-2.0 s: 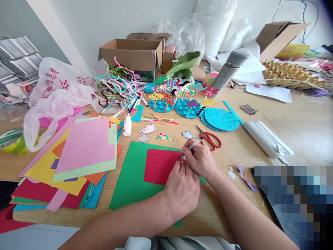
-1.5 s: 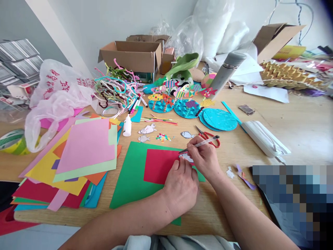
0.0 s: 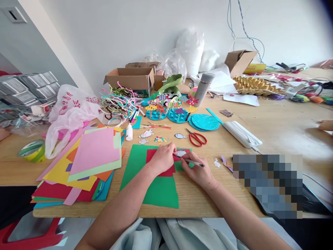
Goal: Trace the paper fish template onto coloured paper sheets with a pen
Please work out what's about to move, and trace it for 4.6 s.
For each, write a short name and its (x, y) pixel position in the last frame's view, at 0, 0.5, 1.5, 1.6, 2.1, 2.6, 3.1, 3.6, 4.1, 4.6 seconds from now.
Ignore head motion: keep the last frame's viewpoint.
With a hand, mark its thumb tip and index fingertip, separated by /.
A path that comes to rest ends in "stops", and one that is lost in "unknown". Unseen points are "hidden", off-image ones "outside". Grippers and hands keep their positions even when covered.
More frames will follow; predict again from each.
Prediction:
pen with black tip: (190, 162) (188, 162) (194, 158) (194, 158) (194, 157) (194, 156) (195, 155) (196, 155) (198, 154) (198, 153)
left hand: (169, 154)/(176, 154) (169, 155)/(176, 155) (173, 155)/(180, 157) (174, 155)/(181, 157) (172, 155)/(181, 158) (173, 156)/(181, 158) (176, 157)/(181, 158) stops
right hand: (183, 160)/(184, 162) (183, 161)/(183, 163) (186, 158)/(187, 160) (185, 157)/(187, 160) (186, 157)/(188, 160) (187, 156)/(189, 159) (186, 156)/(187, 159) (186, 156)/(188, 159) (188, 156)/(189, 159) (188, 155)/(191, 158)

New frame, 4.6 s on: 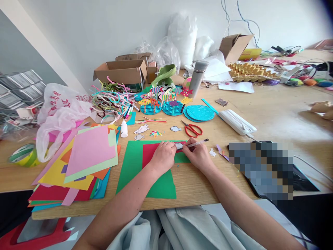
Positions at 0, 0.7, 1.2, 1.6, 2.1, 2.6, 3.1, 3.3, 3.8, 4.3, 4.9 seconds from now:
pen with black tip: (194, 144) (195, 144) (196, 143) (196, 142) (199, 141) stops
right hand: (184, 147)/(187, 150) (185, 146)/(188, 150) (186, 146)/(189, 149) (186, 145)/(189, 148) (188, 145)/(191, 148) (190, 145)/(192, 148) stops

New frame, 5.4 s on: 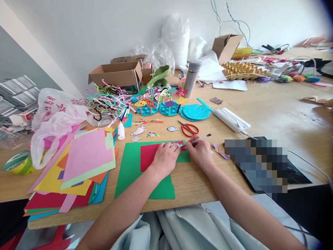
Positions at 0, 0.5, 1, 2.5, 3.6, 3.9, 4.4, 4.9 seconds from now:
pen with black tip: (197, 140) (198, 140) (199, 139) (196, 148) (186, 150) (188, 150) (195, 148) (189, 124)
white paper fish template: (177, 145) (177, 144) (177, 144) (175, 147) (174, 146) (174, 146) (177, 147) (173, 128)
left hand: (175, 153)/(180, 150) (176, 152)/(182, 146) (176, 152)/(182, 147) (167, 149)/(175, 137) (169, 149)/(167, 148) (168, 149)/(167, 148) (169, 147)/(168, 148) (158, 139)/(158, 136)
right hand: (188, 143)/(189, 146) (189, 142)/(191, 146) (190, 141)/(193, 145) (183, 142)/(182, 139) (177, 147)/(176, 142) (181, 145)/(177, 141) (181, 143)/(180, 140) (177, 123)/(179, 122)

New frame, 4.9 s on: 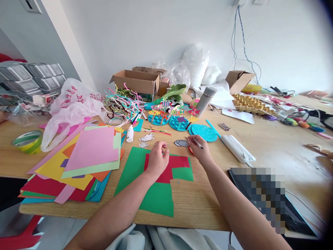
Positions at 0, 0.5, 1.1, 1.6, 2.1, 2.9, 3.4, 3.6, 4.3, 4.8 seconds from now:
pen with black tip: (198, 143) (199, 144) (189, 151) (186, 151) (186, 153) (191, 149) (201, 148) (202, 148) (206, 148) (205, 147)
pink paper sheet: (93, 149) (93, 149) (93, 149) (93, 149) (93, 149) (93, 149) (93, 147) (93, 146) (93, 141) (66, 127)
left hand: (166, 150)/(167, 147) (164, 152)/(166, 147) (165, 158)/(165, 154) (154, 179)/(155, 169) (154, 177)/(156, 169) (151, 177)/(152, 164) (109, 164)/(109, 158) (108, 163)/(110, 160) (93, 154)/(94, 155) (49, 144)/(51, 142)
right hand: (187, 139)/(188, 139) (192, 137)/(188, 137) (179, 160)/(178, 146) (178, 159)/(176, 144) (178, 161)/(176, 146) (180, 151)/(179, 143) (190, 143)/(190, 143) (191, 143)/(191, 142) stops

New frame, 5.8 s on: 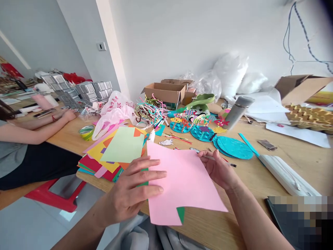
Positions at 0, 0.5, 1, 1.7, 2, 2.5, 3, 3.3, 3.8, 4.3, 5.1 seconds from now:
pen with black tip: (223, 161) (222, 160) (223, 160) (228, 159) (229, 160) (229, 160) (229, 159) (228, 158) (227, 159) (219, 158) (210, 162)
pink paper sheet: (182, 181) (176, 171) (180, 169) (179, 167) (180, 167) (184, 168) (184, 167) (182, 167) (180, 167) (182, 174) (183, 179)
left hand: (150, 192)/(165, 192) (148, 176)/(153, 172) (148, 161)/(149, 150) (159, 161)/(156, 150) (161, 160)/(157, 150) (163, 162)/(158, 152) (163, 163)/(161, 161) (162, 163)/(159, 164) (160, 163)/(158, 162) (165, 166)/(163, 163) (166, 170)/(164, 167)
right hand: (213, 150)/(200, 157) (200, 158)/(207, 155) (200, 158)/(207, 155) (203, 155)/(210, 154) (203, 154)/(212, 154) (204, 154)/(213, 154) (204, 155)/(213, 154) (206, 152)/(214, 154) (207, 151)/(213, 153) (201, 156)/(209, 157) (204, 164)/(205, 161)

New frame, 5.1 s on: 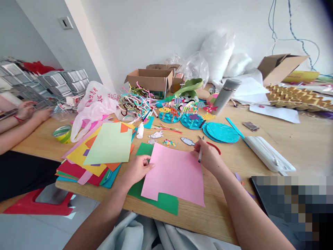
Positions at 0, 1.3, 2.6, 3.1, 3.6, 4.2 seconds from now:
pen with black tip: (201, 151) (201, 151) (187, 162) stops
small white paper fish cutout: (157, 135) (157, 135) (157, 135) (157, 135) (160, 134) (149, 127)
left hand: (157, 165)/(155, 162) (153, 167)/(153, 162) (150, 168)/(152, 169) (158, 140)/(157, 138) (159, 138)/(159, 130) (154, 128)/(150, 120)
right hand: (195, 154)/(196, 150) (196, 153)/(194, 149) (181, 164)/(179, 159) (182, 164)/(179, 160) (183, 165)/(179, 160) (180, 163)/(179, 159)

